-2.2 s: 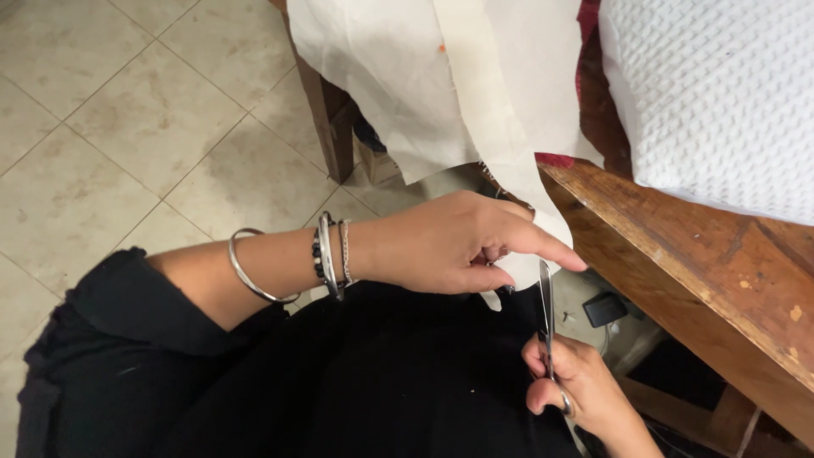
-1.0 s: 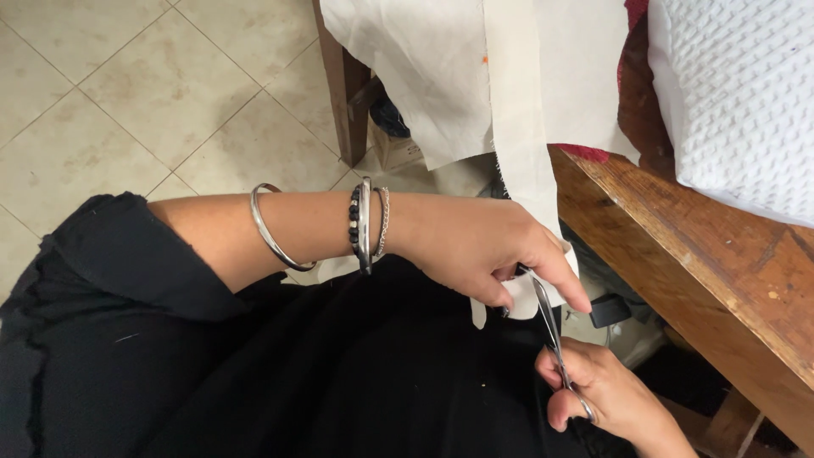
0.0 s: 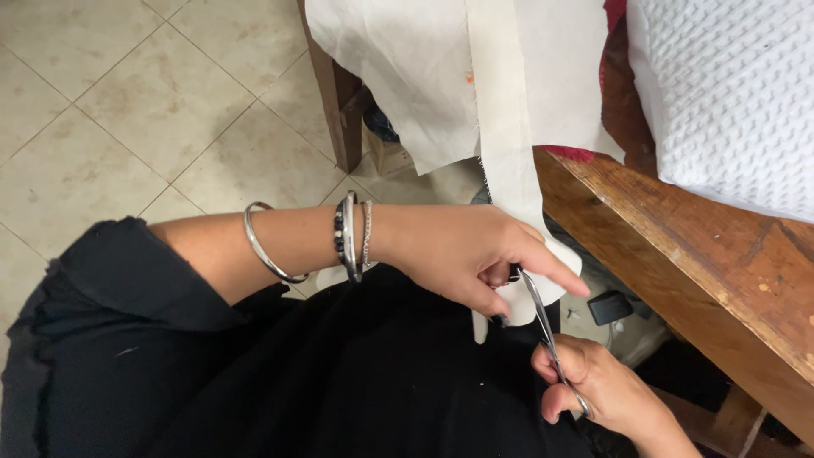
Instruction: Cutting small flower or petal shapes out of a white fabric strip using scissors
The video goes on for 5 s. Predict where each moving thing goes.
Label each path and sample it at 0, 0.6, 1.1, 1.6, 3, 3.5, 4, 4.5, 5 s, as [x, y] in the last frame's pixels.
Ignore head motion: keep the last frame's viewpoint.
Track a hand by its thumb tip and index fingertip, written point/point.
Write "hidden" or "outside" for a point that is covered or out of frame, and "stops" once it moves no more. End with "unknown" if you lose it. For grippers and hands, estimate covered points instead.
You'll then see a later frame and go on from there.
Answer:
metal scissors: [549, 341] [560, 325] [556, 315] [548, 309] [557, 310] [560, 319] [561, 323] [565, 331] [561, 342]
white fabric strip: [513, 172] [521, 160] [519, 163] [522, 170] [521, 171] [522, 171] [529, 170] stops
left hand: [499, 317]/[584, 295] [554, 242]/[593, 226] [564, 255]/[577, 215] [569, 259]/[580, 221] [568, 257]/[584, 243] [556, 260]/[592, 223] [552, 263]/[606, 223] [536, 270]/[604, 244] [515, 281]/[589, 265]
right hand: [542, 397]/[559, 382] [556, 388]/[547, 364] [546, 380]/[533, 351] [520, 357]/[524, 339] [530, 362]/[530, 343] [535, 369]/[537, 357] [547, 384]/[539, 362] [548, 388]/[552, 372] [561, 409]/[555, 386]

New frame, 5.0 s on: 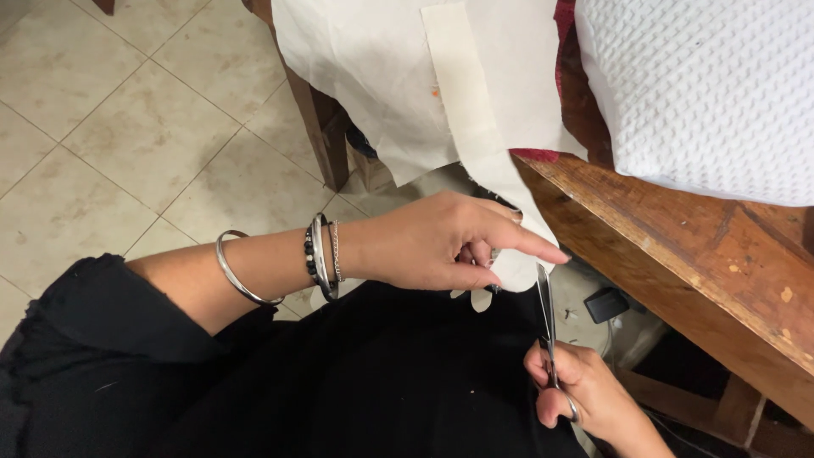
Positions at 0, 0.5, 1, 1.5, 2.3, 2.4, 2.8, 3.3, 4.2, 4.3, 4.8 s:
metal scissors: [549, 340] [549, 345] [548, 346] [547, 349] [546, 350] [544, 343] [552, 333] [546, 321] [542, 310] stops
white fabric strip: [499, 178] [497, 186] [496, 197] [494, 205] [496, 207] [498, 205] [514, 196] [535, 201] stops
left hand: [493, 281]/[560, 261] [481, 294]/[560, 270] [476, 301]/[562, 293] [467, 306]/[552, 307] [470, 314]/[555, 300] [487, 310]/[568, 266] [500, 243]/[560, 227] [547, 260]/[562, 233] [558, 259]/[556, 229] [559, 260]/[557, 226] [552, 255]/[553, 223]
right hand: [553, 405]/[548, 384] [540, 399]/[559, 388] [554, 403]/[560, 386] [547, 409]/[564, 388] [544, 411]/[559, 390] [540, 399]/[552, 386] [561, 395]/[541, 373] [553, 387]/[531, 360] [529, 362]/[519, 353] [531, 365]/[520, 353] [530, 369]/[523, 358]

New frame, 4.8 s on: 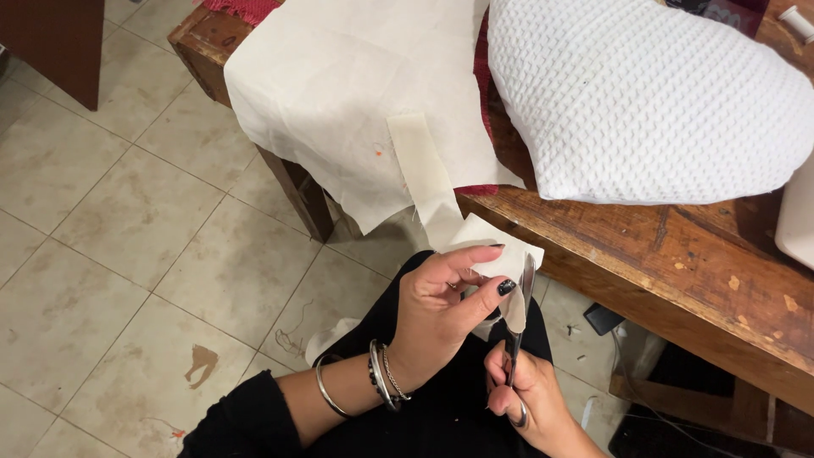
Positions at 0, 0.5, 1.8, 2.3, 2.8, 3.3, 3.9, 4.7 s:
metal scissors: [515, 336] [515, 343] [524, 350] [527, 361] [528, 371] stops
white fabric strip: [477, 233] [476, 235] [478, 236] [466, 237] [460, 243] [455, 250] [457, 262] [457, 267]
left hand: [504, 285]/[499, 255] [499, 280]/[503, 260] [477, 300]/[513, 273] [460, 310]/[520, 280] [450, 324]/[516, 295] [440, 332]/[516, 308] [440, 341]/[516, 331] [425, 336]/[512, 330]
right hand: [505, 397]/[505, 387] [507, 401]/[503, 389] [519, 420]/[515, 395] [524, 424]/[528, 409] [534, 427]/[536, 416] [544, 437]/[546, 419] [542, 432]/[545, 416] [537, 432]/[549, 417]

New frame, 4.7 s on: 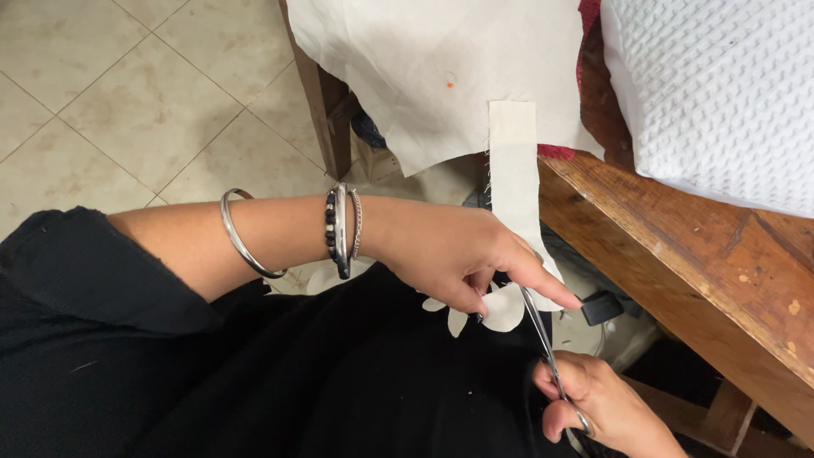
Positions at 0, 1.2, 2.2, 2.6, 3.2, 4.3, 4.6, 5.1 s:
metal scissors: [548, 352] [577, 326] [548, 336] [546, 321] [549, 318] [555, 318] [556, 318] [566, 320]
white fabric strip: [525, 229] [576, 227] [572, 214] [570, 220] [566, 217] [582, 208] [581, 217] [588, 211]
left hand: [470, 295]/[575, 309] [555, 262]/[591, 265] [571, 267]/[585, 231] [572, 271]/[592, 240] [568, 266]/[581, 233] [577, 260]/[596, 233] [574, 268]/[599, 245] [574, 267]/[612, 241]
right hand: [550, 411]/[560, 397] [596, 391]/[554, 373] [530, 392]/[525, 359] [507, 359]/[526, 351] [516, 350]/[525, 355] [532, 370]/[528, 356] [513, 355]/[531, 350] [542, 377]/[538, 362]

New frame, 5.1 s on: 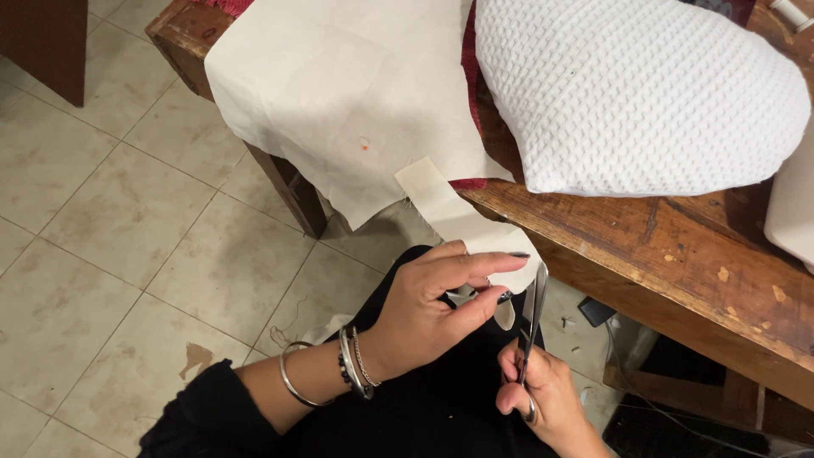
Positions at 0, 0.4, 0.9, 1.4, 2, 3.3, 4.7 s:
metal scissors: [527, 336] [529, 343] [531, 343] [529, 355] [528, 365] [521, 375] [546, 300]
white fabric strip: [493, 239] [499, 240] [500, 248] [496, 251] [479, 306] [455, 331] [500, 223]
left hand: [497, 290]/[517, 262] [494, 292]/[522, 260] [487, 301]/[529, 270] [462, 299]/[532, 275] [447, 315]/[529, 303] [421, 319]/[512, 325] [485, 242]/[530, 175]
right hand: [511, 397]/[514, 382] [509, 407]/[515, 387] [511, 406]/[517, 386] [521, 424]/[523, 398] [523, 427]/[528, 402] [521, 434]/[535, 411] [553, 361]/[553, 347]

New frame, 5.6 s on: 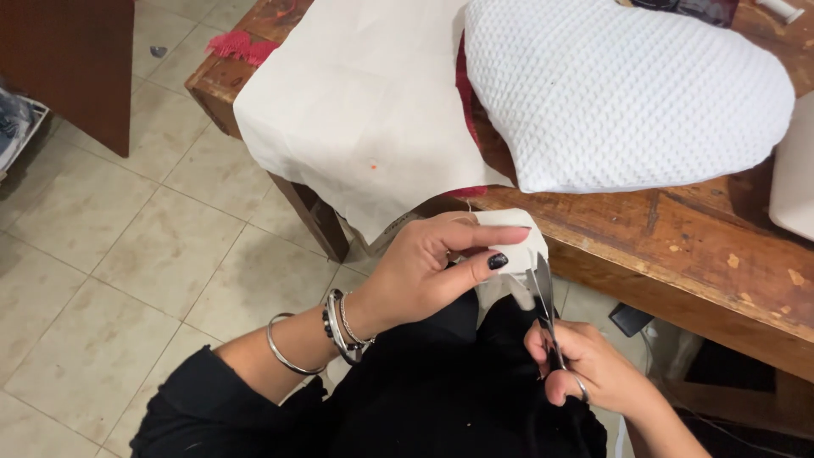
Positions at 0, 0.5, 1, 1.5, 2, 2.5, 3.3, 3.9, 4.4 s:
metal scissors: [548, 321] [534, 320] [532, 324] [534, 328] [538, 330] [545, 326] [555, 324] [557, 328] [553, 339]
white fabric strip: [514, 249] [518, 244] [509, 242] [515, 247] [515, 247] [519, 233] [521, 253] [521, 263] [517, 278]
left hand: [495, 258]/[522, 231] [518, 263]/[523, 227] [512, 266]/[515, 232] [519, 269]/[513, 240] [518, 274]/[521, 244] [525, 271]/[538, 246] [521, 278]/[537, 242] [510, 286]/[553, 246] [496, 298]/[555, 260]
right hand: [558, 389]/[547, 362] [515, 372]/[524, 350] [512, 376]/[521, 359] [532, 391]/[523, 372] [518, 380]/[530, 374] [532, 377]/[531, 368] [533, 380]/[543, 372] [543, 395]/[547, 376] [550, 412]/[545, 383]

